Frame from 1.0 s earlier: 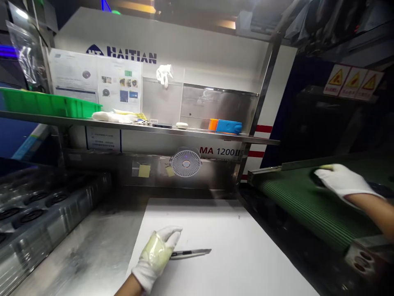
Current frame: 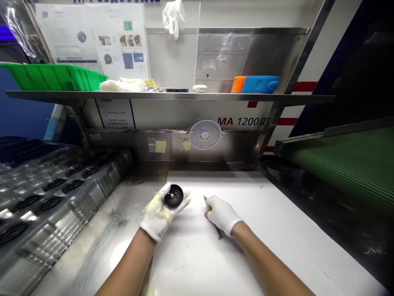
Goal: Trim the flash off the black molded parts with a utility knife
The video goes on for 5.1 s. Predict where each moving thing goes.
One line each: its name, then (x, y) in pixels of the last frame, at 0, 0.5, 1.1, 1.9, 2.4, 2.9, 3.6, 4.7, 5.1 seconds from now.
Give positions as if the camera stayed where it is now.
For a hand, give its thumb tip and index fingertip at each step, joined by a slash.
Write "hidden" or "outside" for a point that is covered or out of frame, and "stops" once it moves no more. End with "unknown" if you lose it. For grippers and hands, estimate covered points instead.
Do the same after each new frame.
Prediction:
utility knife: (212, 217) (205, 188) (192, 205) (189, 208) (186, 213) (184, 213) (185, 213) (186, 213) (188, 209)
round black molded part: (174, 196) (176, 196) (180, 201) (179, 202) (178, 202) (177, 202) (178, 203) stops
left hand: (171, 186)/(172, 187) (176, 180)/(177, 181) (177, 186)/(180, 189) (177, 189)/(180, 186) (175, 188)/(177, 185) (174, 186)/(174, 187) (176, 188)/(176, 187) (177, 187)/(177, 188) (178, 191)/(182, 187)
right hand: (209, 213)/(207, 210) (205, 191)/(200, 189) (192, 203)/(189, 211) (190, 208)/(188, 212) (185, 213)/(184, 219) (184, 214)/(184, 220) (185, 215)/(184, 220) (187, 214)/(187, 219) (190, 211)/(188, 215)

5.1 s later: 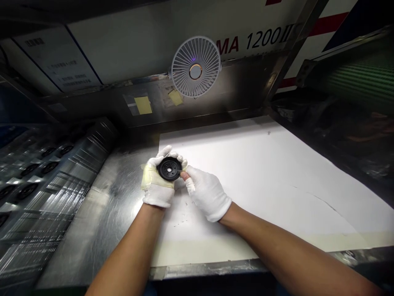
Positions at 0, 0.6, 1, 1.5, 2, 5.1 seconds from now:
right hand: (184, 173)/(183, 177) (184, 174)/(184, 178) (179, 179)/(180, 184) (181, 177)/(182, 182) (183, 174)/(181, 182) outside

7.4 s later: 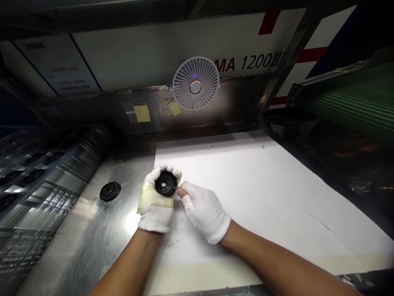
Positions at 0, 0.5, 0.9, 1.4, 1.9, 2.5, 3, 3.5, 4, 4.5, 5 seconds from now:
utility knife: (179, 188) (179, 189) (181, 186) (180, 191) (179, 189) (182, 187) (179, 193) (174, 196) (173, 198) (176, 194) (181, 189)
left hand: (162, 168)/(163, 168) (163, 171)/(168, 158) (162, 166)/(164, 166) (162, 171)/(167, 163) (157, 166)/(160, 167) (161, 171)/(165, 164) (162, 173)/(168, 160) (160, 168)/(160, 164) (159, 170)/(157, 165) (159, 169)/(161, 167) (161, 170)/(165, 167)
right hand: (180, 191)/(181, 198) (182, 189)/(181, 199) (183, 188)/(181, 193) (181, 191)/(180, 198) (181, 191)/(181, 200) (184, 190)/(181, 193) (180, 195)/(179, 200) (176, 198)/(176, 203) (175, 198)/(175, 204) (179, 196)/(179, 200) (183, 193)/(181, 197)

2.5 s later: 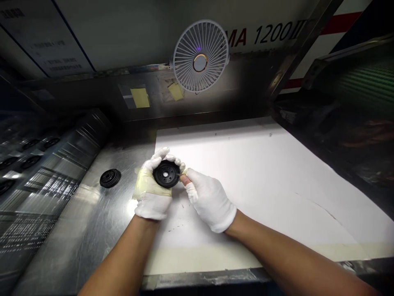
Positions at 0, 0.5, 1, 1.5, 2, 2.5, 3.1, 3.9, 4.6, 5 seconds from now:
utility knife: (183, 174) (180, 180) (174, 184) (173, 186) (177, 182) (182, 177) (182, 178) (178, 185) (210, 152) (214, 176)
left hand: (161, 158)/(165, 150) (162, 159)/(168, 146) (159, 155)/(159, 150) (158, 156)/(156, 151) (158, 155)/(160, 153) (160, 156)/(165, 154) (161, 157)/(166, 153) (162, 157)/(168, 156) (161, 155)/(164, 154) (167, 157)/(169, 155)
right hand: (185, 177)/(181, 181) (181, 183)/(180, 188) (177, 185)/(176, 191) (176, 186)/(176, 191) (179, 183)/(179, 188) (184, 180)/(182, 185) (184, 181)/(181, 183) (180, 187)/(177, 192) (210, 164)/(207, 145) (207, 160)/(199, 162)

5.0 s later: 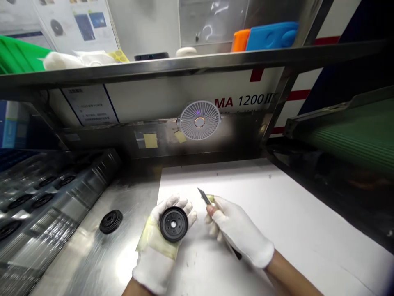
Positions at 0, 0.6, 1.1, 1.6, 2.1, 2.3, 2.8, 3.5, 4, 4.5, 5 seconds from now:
utility knife: (220, 224) (222, 233) (214, 247) (256, 235) (230, 221) (234, 221) (227, 224) (226, 225) (226, 226) (226, 227) (226, 212)
round black molded part: (174, 224) (177, 224) (175, 224) (193, 235) (186, 209) (184, 219) (181, 224) (181, 228) (182, 230) (181, 229) (194, 232)
left hand: (174, 201)/(176, 198) (174, 206)/(175, 196) (169, 199)/(176, 203) (189, 213)/(197, 206) (184, 201)/(190, 198) (182, 208)/(191, 208) (182, 213)/(181, 203) (190, 225)/(187, 210) (180, 212)/(185, 212) (181, 212)/(185, 211) (200, 230)/(200, 217)
right hand: (211, 205)/(204, 206) (208, 209)/(200, 201) (189, 245)/(192, 213) (225, 212)/(218, 194) (205, 219)/(202, 214) (206, 213)/(201, 211) (197, 221)/(200, 220) (194, 222)/(197, 222) (195, 225)/(197, 225) (195, 223)/(198, 223) (211, 210)/(212, 208)

